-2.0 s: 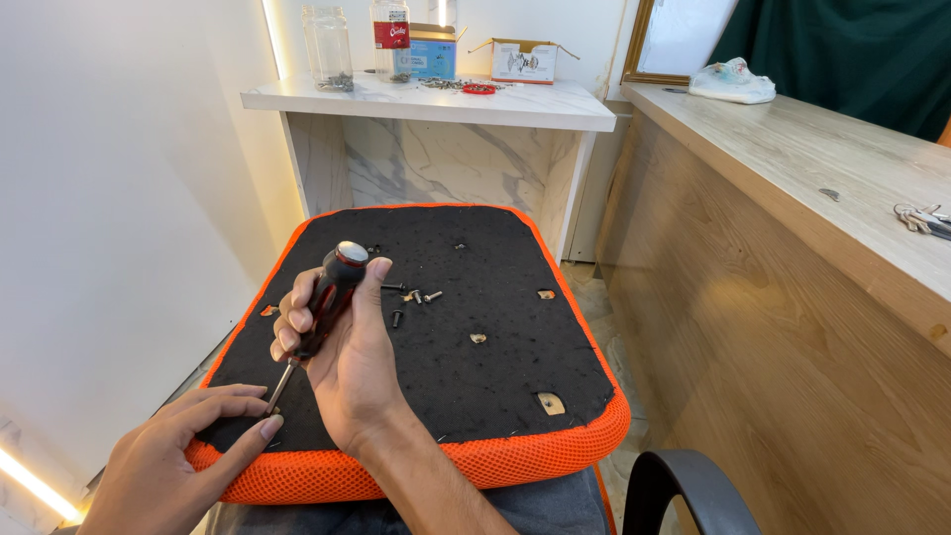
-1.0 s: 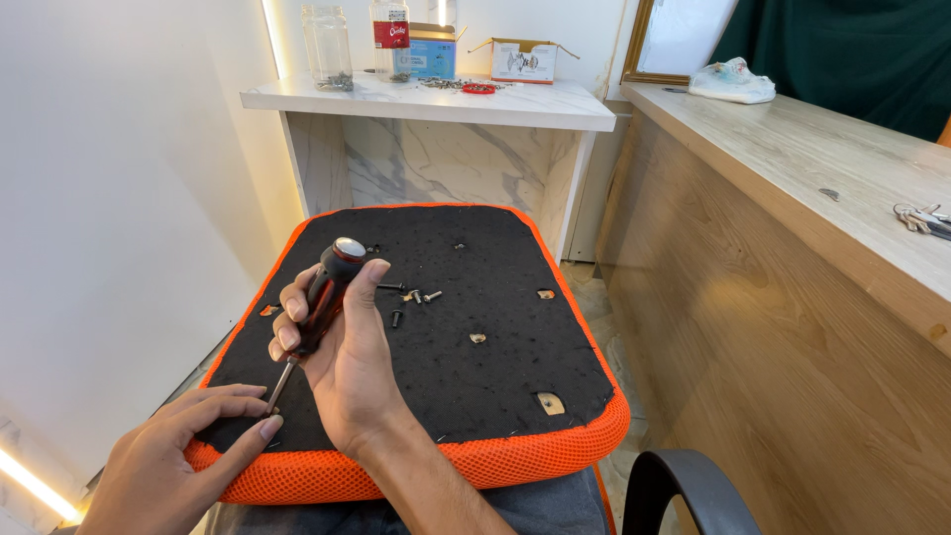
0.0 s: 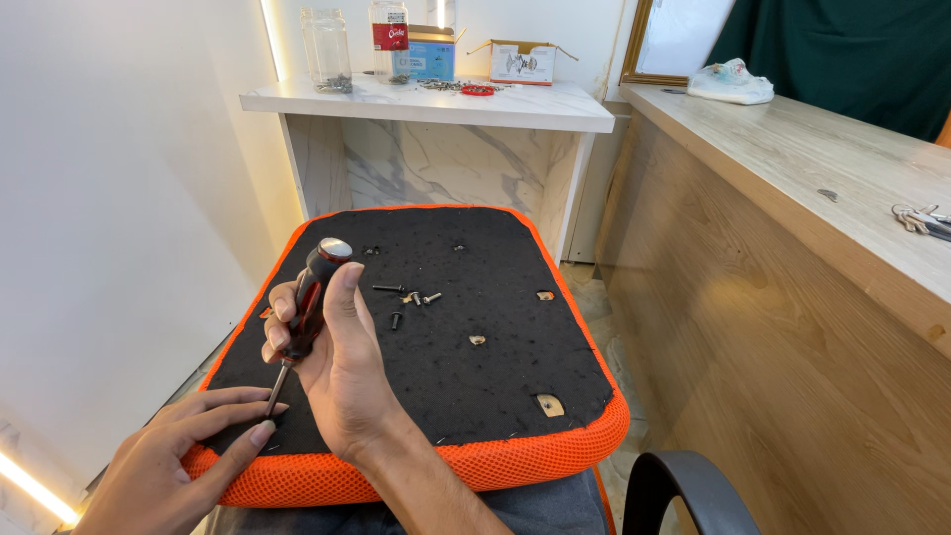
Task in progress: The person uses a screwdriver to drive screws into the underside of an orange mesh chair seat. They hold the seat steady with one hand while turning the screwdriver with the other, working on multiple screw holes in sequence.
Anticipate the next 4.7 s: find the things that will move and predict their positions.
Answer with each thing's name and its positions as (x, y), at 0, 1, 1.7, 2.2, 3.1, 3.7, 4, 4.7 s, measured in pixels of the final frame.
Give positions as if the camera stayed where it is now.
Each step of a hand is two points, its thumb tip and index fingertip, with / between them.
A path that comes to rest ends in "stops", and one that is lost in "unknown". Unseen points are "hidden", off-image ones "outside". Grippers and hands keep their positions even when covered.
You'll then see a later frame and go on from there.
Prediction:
left hand: (265, 433)/(269, 409) (258, 434)/(241, 434) (260, 437)/(264, 411) (260, 435)/(263, 412) (262, 435)/(262, 413) (261, 436)/(253, 420) (262, 436)/(251, 425) (264, 439)/(254, 416)
right hand: (372, 267)/(300, 303) (377, 264)/(304, 302) (382, 260)/(292, 298) (374, 267)/(301, 307) (377, 259)/(282, 314) (370, 268)/(288, 315) (369, 271)/(294, 319) (382, 268)/(300, 313)

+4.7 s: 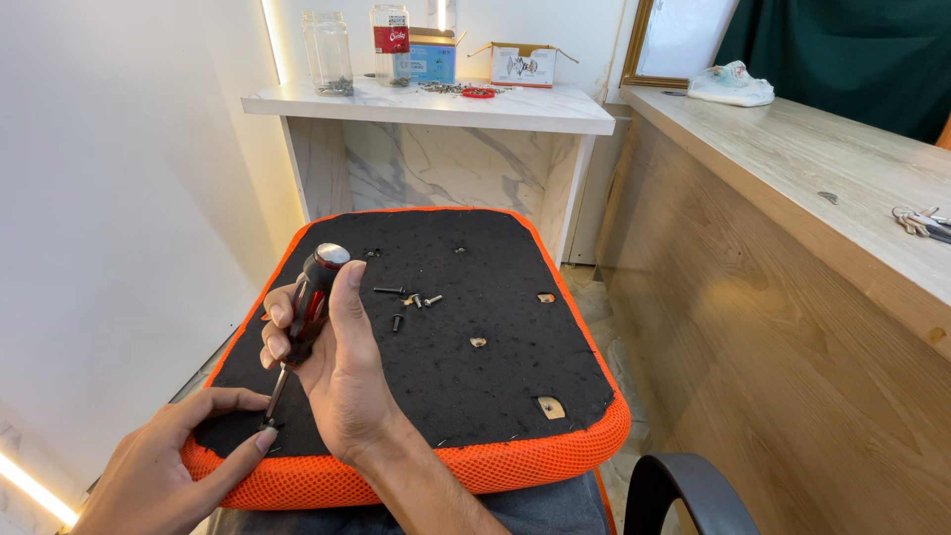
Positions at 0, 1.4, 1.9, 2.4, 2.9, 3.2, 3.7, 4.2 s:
right hand: (381, 268)/(300, 313) (370, 258)/(283, 308) (362, 267)/(281, 312) (367, 259)/(279, 305) (373, 260)/(279, 305) (373, 257)/(278, 304) (367, 263)/(285, 301) (363, 266)/(286, 302)

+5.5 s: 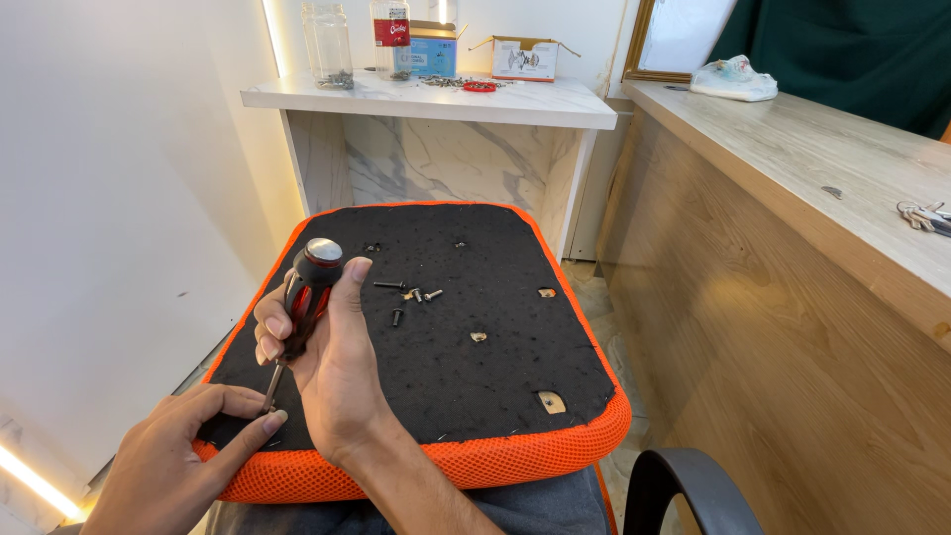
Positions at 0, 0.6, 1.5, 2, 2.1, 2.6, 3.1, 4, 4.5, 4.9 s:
left hand: (273, 425)/(263, 416) (262, 428)/(273, 413) (274, 429)/(260, 422) (271, 429)/(264, 413) (266, 430)/(271, 411) (266, 431)/(259, 415) (271, 429)/(241, 421) (268, 432)/(268, 406) stops
right hand: (372, 259)/(284, 298) (368, 256)/(278, 303) (369, 265)/(281, 308) (370, 264)/(293, 299) (377, 254)/(282, 301) (369, 256)/(274, 309) (370, 264)/(293, 306) (377, 256)/(280, 310) (372, 259)/(296, 301) (354, 263)/(281, 321)

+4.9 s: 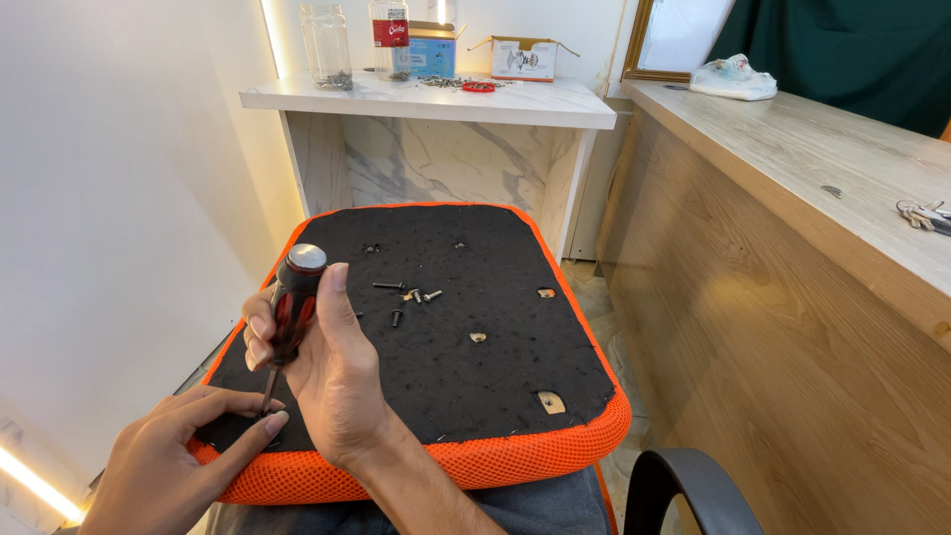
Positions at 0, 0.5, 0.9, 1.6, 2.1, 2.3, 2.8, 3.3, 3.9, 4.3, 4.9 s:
red and black screwdriver: (287, 328) (288, 326) (289, 328) (253, 321) (222, 324) (208, 326) (223, 331) (259, 323) (278, 323) (272, 324) (290, 324)
left hand: (276, 423)/(262, 408) (284, 423)/(251, 427) (270, 430)/(267, 408) (264, 428)/(262, 403) (271, 431)/(263, 393) (267, 433)/(259, 398) (275, 434)/(265, 401) (280, 425)/(269, 403) (285, 424)/(272, 399) (284, 427)/(276, 403) (286, 427)/(276, 406)
right hand: (353, 262)/(279, 321) (358, 262)/(278, 313) (365, 263)/(274, 315) (217, 306)/(243, 264) (184, 330)/(204, 239) (178, 339)/(192, 251) (259, 262)/(188, 308) (301, 259)/(246, 300) (330, 245)/(245, 311) (323, 258)/(250, 303) (356, 249)/(265, 307)

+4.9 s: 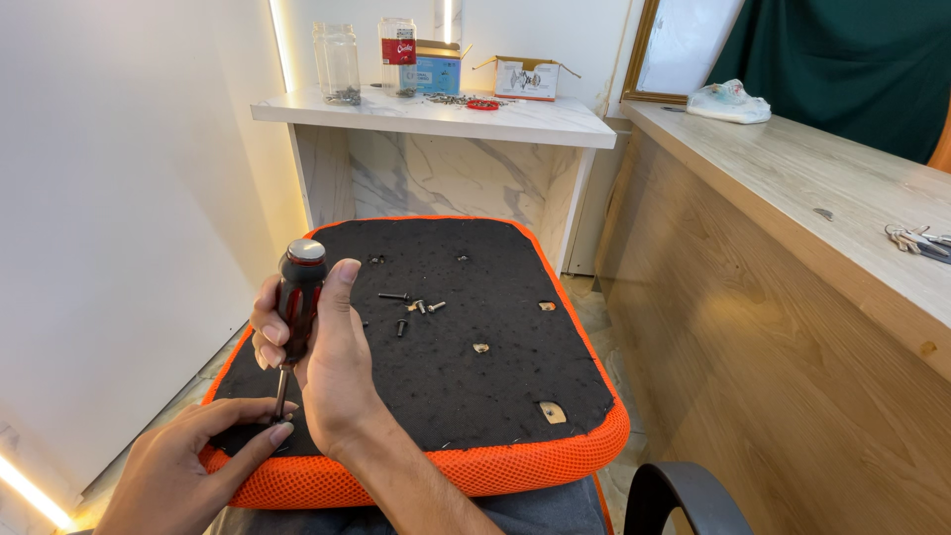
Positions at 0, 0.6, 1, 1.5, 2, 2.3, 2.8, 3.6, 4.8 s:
red and black screwdriver: (294, 330) (282, 332) (301, 342) (447, 337) (463, 343) (458, 346) (477, 343) (510, 332) (587, 399)
orange mesh chair seat with black underside: (423, 343) (423, 343) (423, 343) (423, 343) (423, 343) (423, 343) (423, 343) (423, 343) (418, 374)
dark metal screw: (276, 421) (269, 424) hidden hidden hidden (367, 375) (379, 376) (399, 378) (399, 378)
left hand: (283, 433)/(274, 411) (280, 434)/(277, 414) (281, 433)/(274, 417) (262, 429)/(254, 409) (302, 390)/(286, 371) (357, 351)/(343, 329) (393, 384)/(390, 338) (371, 364)/(361, 321) (274, 381)/(229, 398)
right hand: (361, 258)/(269, 313) (343, 265)/(271, 310) (374, 269)/(297, 299) (473, 269)/(455, 284) (457, 297)/(466, 321) (447, 304)/(459, 326) (468, 302)/(490, 314) (504, 314)/(541, 309) (559, 371)/(571, 357)

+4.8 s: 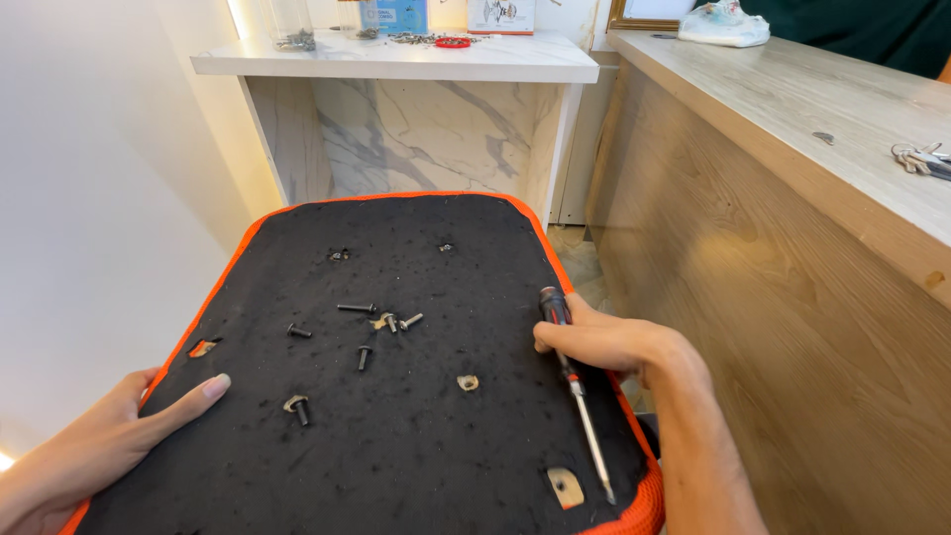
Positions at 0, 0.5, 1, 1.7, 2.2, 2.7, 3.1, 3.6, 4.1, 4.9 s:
red and black screwdriver: (572, 372) (575, 236) (437, 168) (434, 168) (436, 170) (451, 169) (464, 174) (438, 178) (470, 164) (449, 155)
left hand: (219, 380)/(176, 400) (341, 309)/(315, 261) (453, 292)/(425, 255) (451, 290)/(423, 256) (451, 291)/(423, 257) (451, 290)/(423, 256) (449, 290)/(424, 260) (443, 289)/(428, 261) (449, 284)/(433, 252) (445, 285)/(434, 253)
right hand: (539, 344)/(554, 325) (550, 218)/(557, 225) (418, 150)/(434, 119) (407, 141)/(421, 104) (409, 143)/(420, 105) (434, 138)/(457, 100) (449, 140)/(467, 105) (428, 175)/(433, 170) (464, 164)/(451, 164) (464, 152)/(441, 161)

